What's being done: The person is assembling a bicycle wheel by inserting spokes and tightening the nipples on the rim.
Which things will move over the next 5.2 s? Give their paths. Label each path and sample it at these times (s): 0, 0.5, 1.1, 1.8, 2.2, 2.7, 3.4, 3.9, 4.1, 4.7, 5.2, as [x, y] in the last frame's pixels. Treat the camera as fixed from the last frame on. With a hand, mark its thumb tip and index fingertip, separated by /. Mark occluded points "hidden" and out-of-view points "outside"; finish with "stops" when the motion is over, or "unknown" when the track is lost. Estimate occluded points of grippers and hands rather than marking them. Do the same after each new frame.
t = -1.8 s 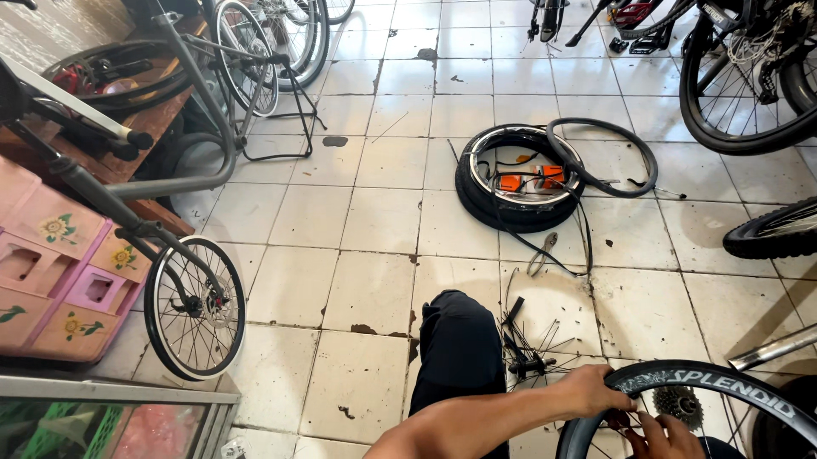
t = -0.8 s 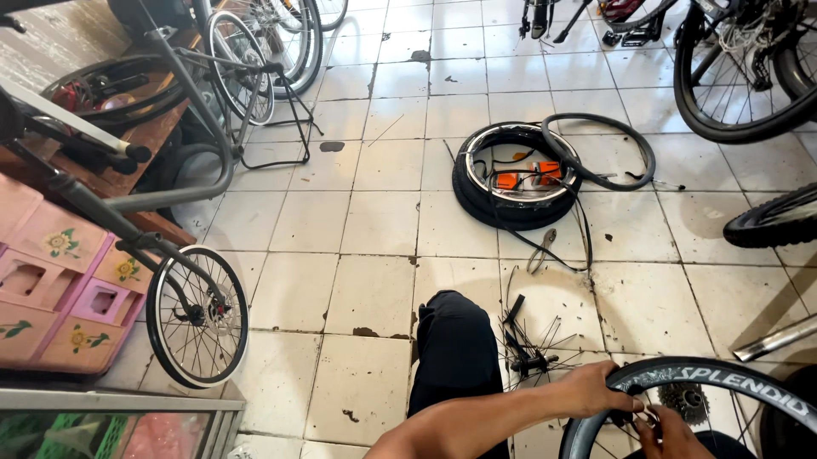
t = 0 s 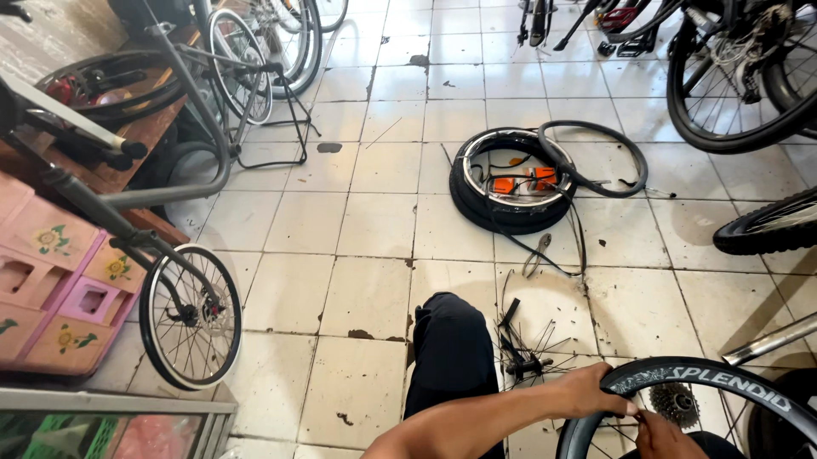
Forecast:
black Splendid bicycle wheel: [694, 422] [693, 419] [691, 419] [692, 419] [695, 418] [698, 449] [694, 435] [688, 432] [693, 441] [701, 435] [694, 417]
small metal spoke wrench: [640, 414] [635, 411] [639, 402] [631, 408] [632, 416] [632, 419] [638, 420] [618, 414] [631, 419] [632, 413] [623, 400]
left hand: [638, 409]/[613, 393] [635, 401]/[614, 390] [633, 400]/[608, 367] [630, 403]/[610, 390] [632, 402]/[616, 390] [620, 403]/[610, 391] [632, 410]/[615, 391] [629, 398]/[613, 386] [629, 410]/[611, 394] [626, 406]/[614, 388] [617, 393]/[606, 379]
right hand: [644, 428]/[641, 408] [632, 424]/[634, 431] [640, 418]/[652, 399] [627, 422]/[629, 405] [624, 423]/[631, 404] [630, 427]/[642, 411] [639, 434]/[647, 411] [625, 423]/[628, 408] [640, 422]/[644, 419] [640, 424]/[643, 408] [630, 410]/[631, 402]

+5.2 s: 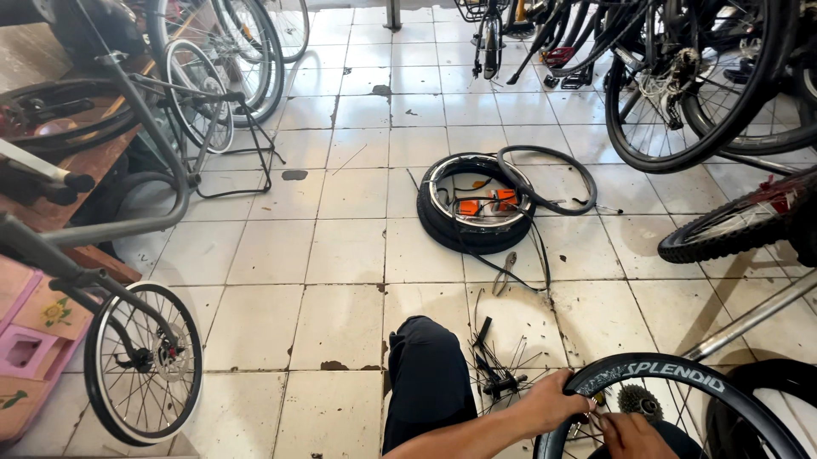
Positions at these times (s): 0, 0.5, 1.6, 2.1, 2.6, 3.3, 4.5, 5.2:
black Splendid bicycle wheel: [664, 423] [651, 417] [652, 411] [651, 419] outside outside outside outside
small metal spoke wrench: [597, 413] [578, 400] [586, 409] [589, 407] [587, 416] [619, 435] [597, 426] [586, 423]
left hand: [594, 406]/[582, 394] [576, 403]/[567, 387] [587, 405]/[572, 392] [588, 409]/[573, 392] [571, 374]/[556, 376] [573, 397]/[566, 386] [592, 412]/[590, 389] [591, 408]/[589, 383]
right hand: [606, 423]/[606, 415] [582, 403]/[588, 392] [596, 421]/[593, 404] [602, 419]/[597, 387] [579, 428]/[596, 413] [621, 448]/[633, 425] [592, 444]/[611, 438] [594, 417]/[601, 444]

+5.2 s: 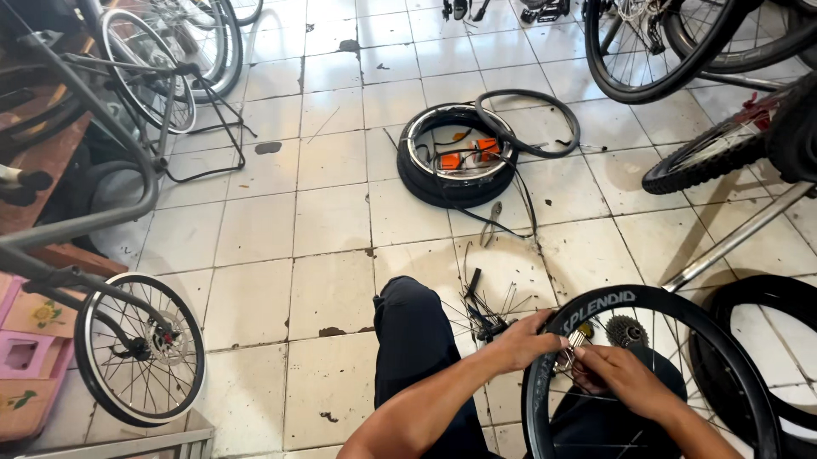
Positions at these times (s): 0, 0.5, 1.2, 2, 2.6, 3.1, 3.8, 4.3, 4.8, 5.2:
black Splendid bicycle wheel: [648, 395] [647, 421] [646, 416] [646, 415] [644, 412] [645, 413] [654, 406] [659, 405] [655, 418] [654, 418]
small metal spoke wrench: [567, 357] [582, 355] [578, 347] [573, 350] [576, 352] [573, 350] [573, 355] [583, 348] [584, 350] [589, 350]
left hand: [567, 343]/[567, 320] [572, 336]/[572, 323] [550, 327]/[551, 317] [563, 327]/[563, 315] [566, 329]/[565, 316] [572, 331]/[561, 315] [572, 342]/[573, 326] [576, 338]/[579, 326] [576, 332]/[577, 323] [569, 332]/[573, 323]
right hand: [574, 351]/[581, 374] [592, 357]/[595, 354] [586, 347]/[585, 340] [575, 364]/[581, 359] [577, 363]/[579, 352] [574, 362]/[575, 349] [584, 354]/[594, 383] [591, 347]/[586, 360] [593, 355]/[591, 350] [598, 359]/[606, 358]

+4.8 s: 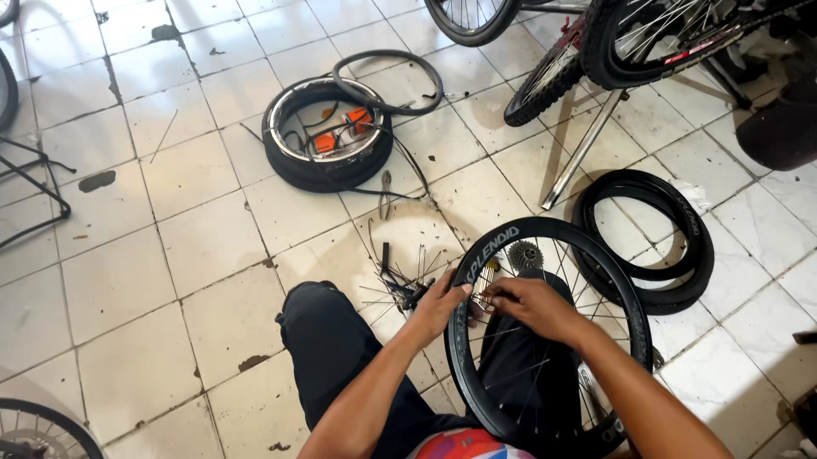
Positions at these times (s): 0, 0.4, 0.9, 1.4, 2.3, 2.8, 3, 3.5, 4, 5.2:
black Splendid bicycle wheel: [550, 337] [550, 335] [551, 338] [551, 338] [527, 288] [529, 292] [535, 296] [544, 309] [531, 298] [530, 287]
left hand: [471, 286]/[471, 276] [467, 287]/[469, 276] [474, 288]/[474, 276] [468, 290]/[466, 278] [475, 293]/[473, 280] [474, 307]/[470, 280] [471, 298]/[466, 271] [480, 300]/[478, 282] [479, 305]/[477, 292] [479, 305]/[479, 289]
right hand: [491, 301]/[488, 297] [497, 301]/[503, 298] [487, 315]/[487, 303] [486, 315]/[486, 301] [493, 310]/[499, 309] [495, 295]/[492, 300] [488, 293]/[491, 297] [501, 306]/[507, 301] [506, 300]/[506, 291] [504, 310]/[501, 287]

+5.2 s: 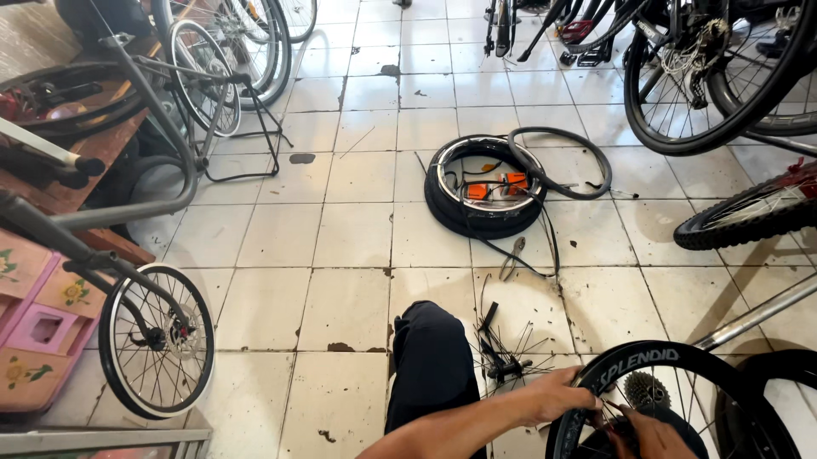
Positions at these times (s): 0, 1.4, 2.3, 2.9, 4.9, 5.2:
black Splendid bicycle wheel: [669, 419] [669, 436] [671, 442] [673, 426] [669, 415] [666, 414]
right hand: [615, 431]/[621, 404] [616, 417]/[616, 410] [617, 415]/[611, 423] [625, 418]/[614, 416] [593, 423]/[607, 412] [615, 421]/[610, 407]

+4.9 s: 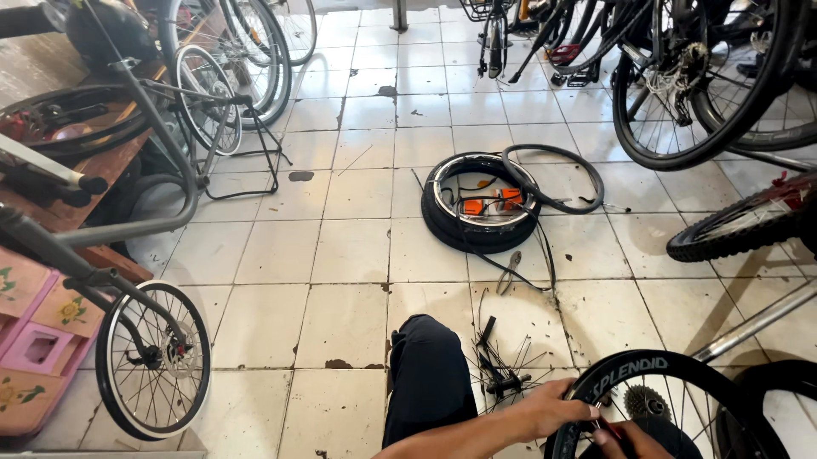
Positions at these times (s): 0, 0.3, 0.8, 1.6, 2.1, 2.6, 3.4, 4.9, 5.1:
black Splendid bicycle wheel: [665, 423] [663, 422] [661, 453] outside outside outside outside outside outside
small metal spoke wrench: [603, 425] [603, 423] [598, 424] [595, 428] [601, 420] [596, 420] [659, 427] hidden hidden
left hand: [597, 415]/[595, 401] [596, 413]/[596, 402] [590, 415]/[595, 405] [573, 392]/[571, 394] [564, 388]/[570, 395] [572, 384]/[559, 375] [600, 394]/[631, 411] [633, 402]/[631, 407] [611, 404]/[617, 406]
right hand: [593, 436]/[607, 425] [615, 433]/[609, 420] [603, 432]/[605, 440] [597, 435]/[601, 432] [610, 432]/[609, 421] [592, 425]/[600, 426] [673, 428]/[673, 428] [681, 424]/[674, 426] [671, 419]/[665, 418]

